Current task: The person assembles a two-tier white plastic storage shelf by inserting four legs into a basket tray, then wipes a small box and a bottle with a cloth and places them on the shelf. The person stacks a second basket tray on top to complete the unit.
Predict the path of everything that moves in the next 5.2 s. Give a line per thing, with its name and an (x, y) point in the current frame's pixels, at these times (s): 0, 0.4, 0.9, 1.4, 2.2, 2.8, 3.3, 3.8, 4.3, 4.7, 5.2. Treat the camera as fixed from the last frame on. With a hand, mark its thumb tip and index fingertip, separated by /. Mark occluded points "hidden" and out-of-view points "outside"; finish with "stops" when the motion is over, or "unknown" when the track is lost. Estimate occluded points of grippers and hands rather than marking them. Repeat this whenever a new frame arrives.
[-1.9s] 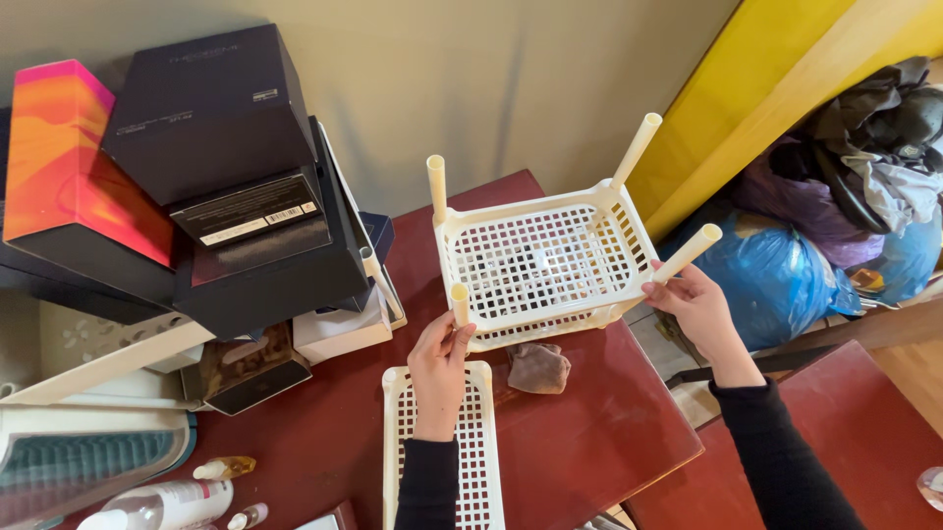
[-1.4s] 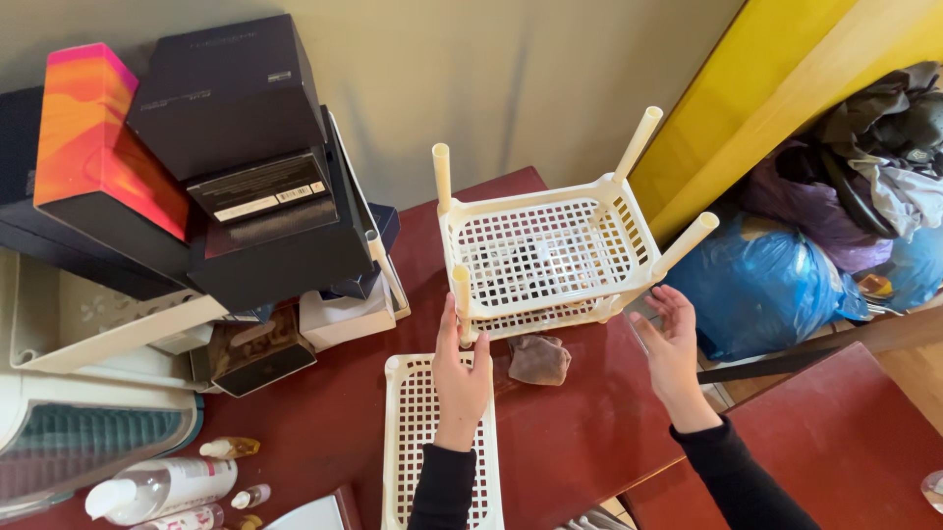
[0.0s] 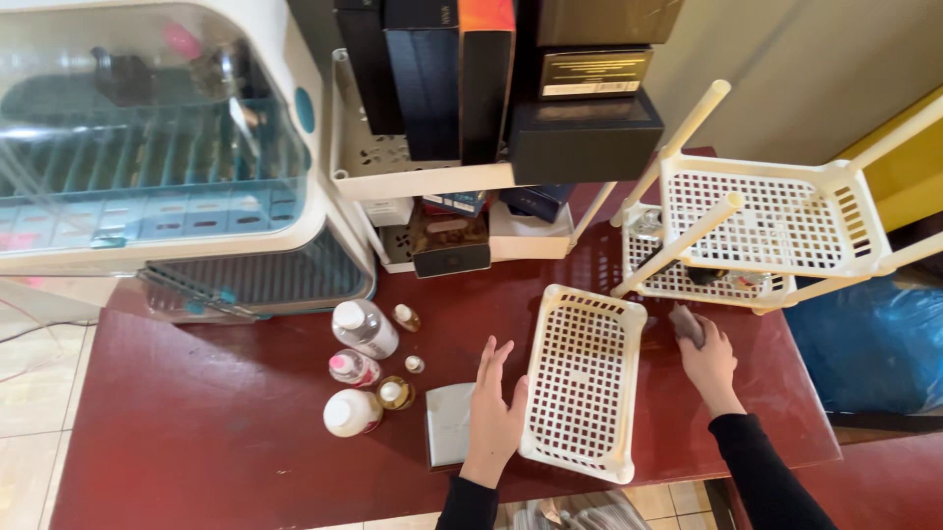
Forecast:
gray-brown cleaning cloth: (685, 324) (596, 323) (531, 371) (569, 360) (561, 349) (590, 328) (584, 318) (574, 340) (548, 359) (603, 313) (614, 320)
small brown box with a white face: (451, 424) (451, 424) (477, 413) (503, 386) (549, 385) (550, 374) (549, 369) (540, 346) (547, 334) (551, 339) (566, 346)
left hand: (523, 377)/(510, 344) (459, 388)/(447, 358) (470, 415)/(428, 375) (485, 395)/(464, 344) (535, 377)/(510, 324) (534, 373)/(508, 320) (535, 367)/(509, 320) (522, 342)/(494, 302) (520, 335)/(491, 295) (518, 339)/(487, 288) (540, 422)/(494, 294)
right hand: (680, 336)/(696, 312) (603, 328)/(601, 332) (505, 384)/(512, 374) (540, 374)/(545, 365) (563, 372)/(545, 334) (573, 346)/(578, 299) (589, 336)/(587, 299) (567, 371)/(561, 341) (542, 383)/(527, 361) (604, 314)/(595, 290) (593, 320)/(586, 302)

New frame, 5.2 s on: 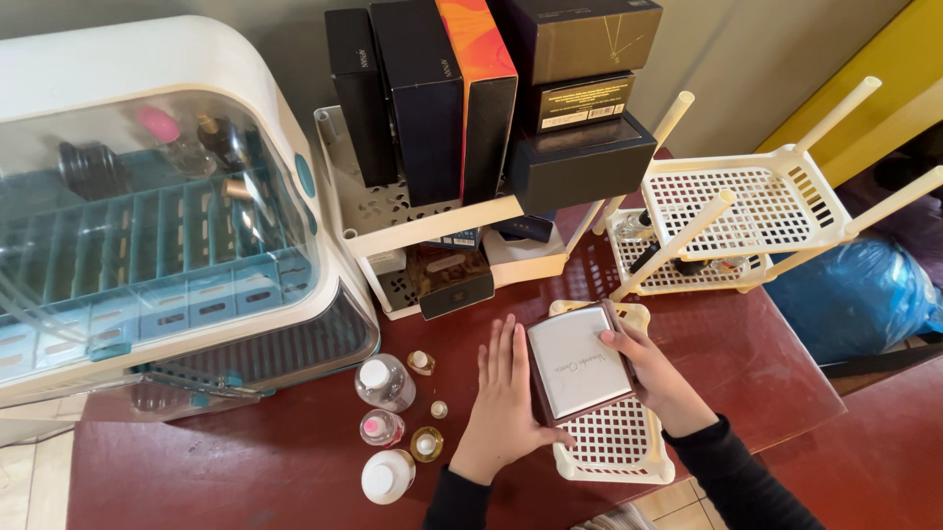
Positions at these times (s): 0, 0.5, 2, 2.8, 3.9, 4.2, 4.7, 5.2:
gray-brown cleaning cloth: (614, 327) (552, 353) (541, 368) (562, 344) (599, 302) (620, 361) (615, 302) (625, 367)
small brown box with a white face: (579, 362) (581, 351) (568, 348) (568, 343) (590, 357) (579, 325) (606, 364) (586, 322)
left hand: (579, 444)/(512, 327) (583, 417)/(524, 328) (575, 414)/(511, 324) (576, 401)/(516, 325) (568, 411)/(539, 317) (595, 397)/(518, 310) (591, 425)/(552, 308) (601, 402)/(525, 308)
right hand: (603, 333)/(588, 316) (570, 392)/(559, 357) (558, 416)/(543, 385) (575, 387)/(561, 361) (610, 313)/(584, 315) (620, 304)/(592, 322) (635, 304)/(606, 296) (628, 313)/(614, 310)

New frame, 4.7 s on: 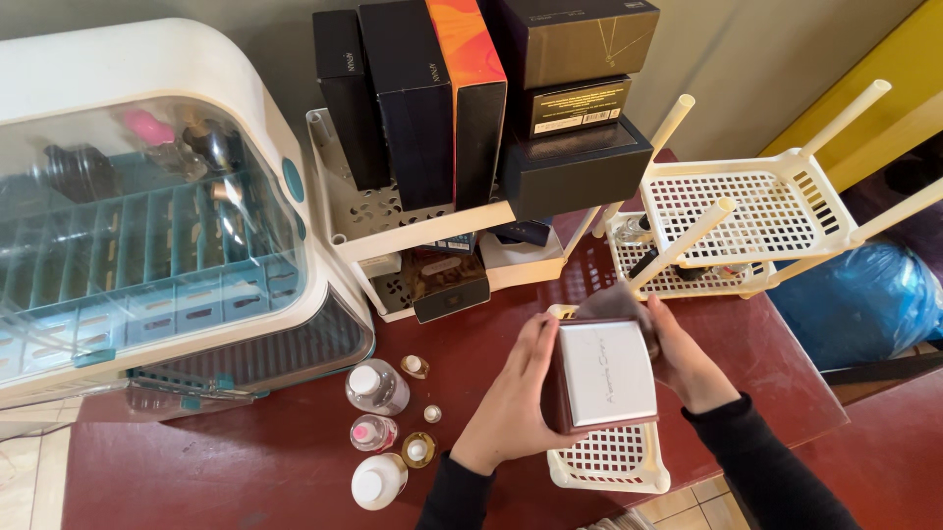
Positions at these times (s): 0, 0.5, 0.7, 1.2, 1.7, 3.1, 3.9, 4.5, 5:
gray-brown cleaning cloth: (616, 308) (625, 374) (617, 382) (566, 379) (563, 371) (636, 303) (624, 297) (604, 319) (594, 315)
small brown box with a white face: (604, 372) (585, 328) (575, 339) (587, 342) (579, 342) (614, 357) (613, 359) (634, 350) (625, 347)
left hand: (587, 436)/(549, 315) (599, 411)/(522, 314) (587, 400)/(507, 306) (582, 396)/(524, 310) (583, 411)/(529, 314) (624, 412)/(565, 315) (622, 409)/(568, 316) stops
right hand: (636, 311)/(607, 301) (628, 319)/(615, 315) (624, 340)/(610, 331) (574, 415)/(586, 388) (583, 403)/(570, 380) (635, 331)/(629, 305) (623, 327)/(620, 293) (602, 364)/(597, 331) (600, 363)/(592, 330)

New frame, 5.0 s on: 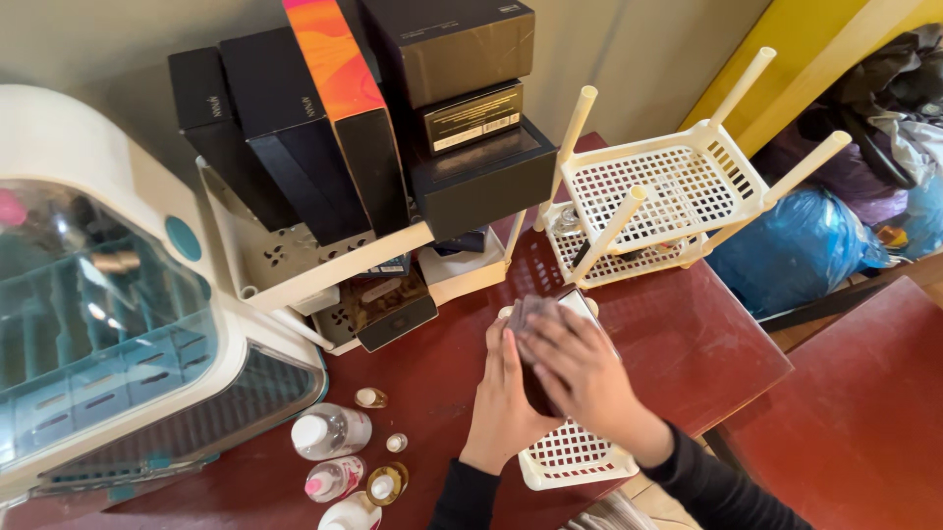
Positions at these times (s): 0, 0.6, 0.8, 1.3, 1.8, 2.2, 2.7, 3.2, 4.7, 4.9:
gray-brown cleaning cloth: (530, 319) (568, 297) (541, 329) (575, 365) (598, 360) (599, 355) (617, 299) (669, 328) (668, 306) (633, 300)
small brown box with a white face: (566, 347) (558, 359) (556, 342) (573, 325) (609, 330) (624, 329) (633, 364) (634, 353) (628, 341) (611, 341)
left hand: (571, 405)/(504, 326) (571, 411)/(506, 329) (567, 398)/(500, 323) (595, 381)/(504, 321) (627, 394)/(547, 328) (632, 398)/(567, 334) (648, 407)/(588, 340) (656, 408)/(586, 330) (644, 362)/(593, 325) (635, 355)/(587, 317)
right hand: (544, 367)/(531, 336) (573, 323)/(563, 289) (556, 383)/(542, 345) (592, 414)/(573, 388) (623, 402)/(603, 374) (616, 398)/(596, 377) (634, 328)/(618, 301) (663, 346)/(621, 313) (699, 336)/(673, 300) (659, 341)/(637, 301)

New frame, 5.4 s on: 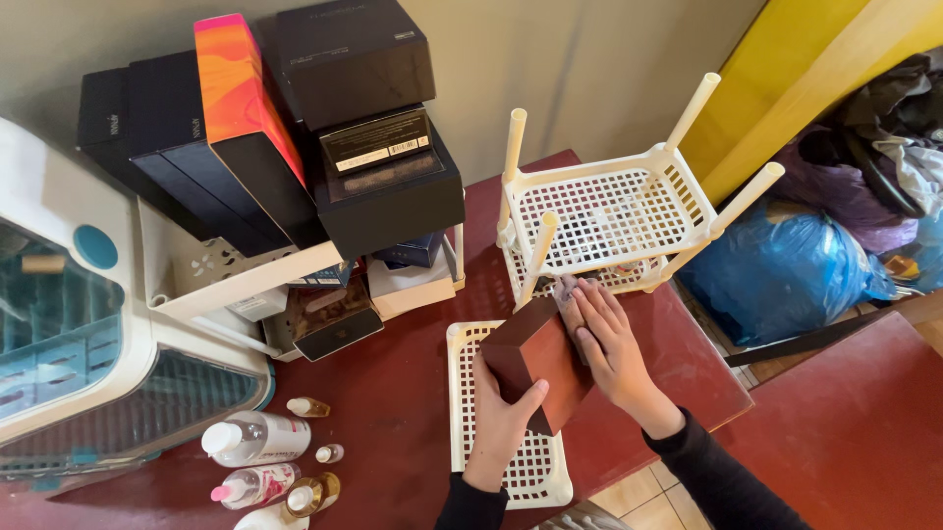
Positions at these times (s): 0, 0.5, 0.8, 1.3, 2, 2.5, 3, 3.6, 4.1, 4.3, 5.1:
gray-brown cleaning cloth: (570, 299) (582, 315) (583, 315) (542, 326) (531, 306) (546, 295) (528, 307) (514, 345) (515, 347) (569, 298) (530, 361)
small brown box with a white face: (538, 362) (542, 363) (546, 363) (533, 363) (530, 368) (535, 362) (535, 366) (553, 351) (558, 348) (550, 361) (560, 351)
left hand: (540, 382)/(505, 343) (542, 389)/(465, 318) (558, 438)/(477, 327) (552, 410)/(479, 328) (550, 404)/(497, 326) (554, 397)/(488, 325) (556, 403)/(494, 330) (557, 399)/(530, 336) (553, 395)/(528, 328) (562, 404)/(501, 328) (560, 410)/(508, 337)
right hand: (580, 332)/(575, 292) (578, 329)/(563, 303) (576, 325)/(563, 302) (548, 385)/(543, 332) (544, 342)/(527, 302) (546, 327)/(532, 289) (538, 344)/(521, 305) (534, 403)/(502, 365) (527, 397)/(502, 362) (571, 329)/(559, 285) (545, 415)/(525, 374)

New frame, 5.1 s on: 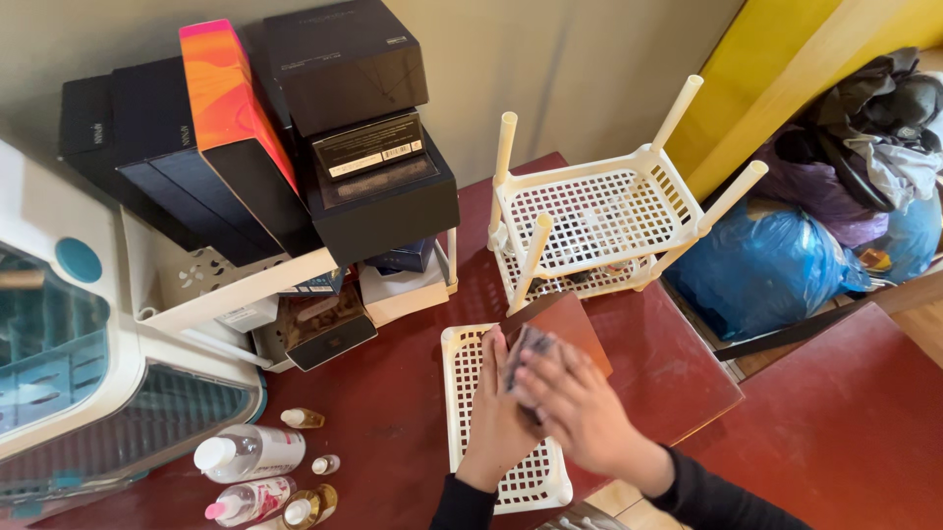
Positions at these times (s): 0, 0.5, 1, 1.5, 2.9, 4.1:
gray-brown cleaning cloth: (529, 358) (529, 370) (543, 366) (548, 359) (517, 357) (585, 288)
small brown box with a white face: (558, 347) (546, 339) (541, 341) (535, 341) (568, 340) (566, 353)
left hand: (560, 406)/(507, 334) (560, 397)/(489, 332) (557, 395)/(471, 334) (557, 396)/(468, 336) (564, 383)/(547, 328) (584, 405)/(510, 324)
right hand: (545, 411)/(524, 371) (550, 420)/(526, 383) (563, 416)/(540, 380) (561, 408)/(539, 375) (530, 402)/(509, 363) (587, 310)/(578, 275)

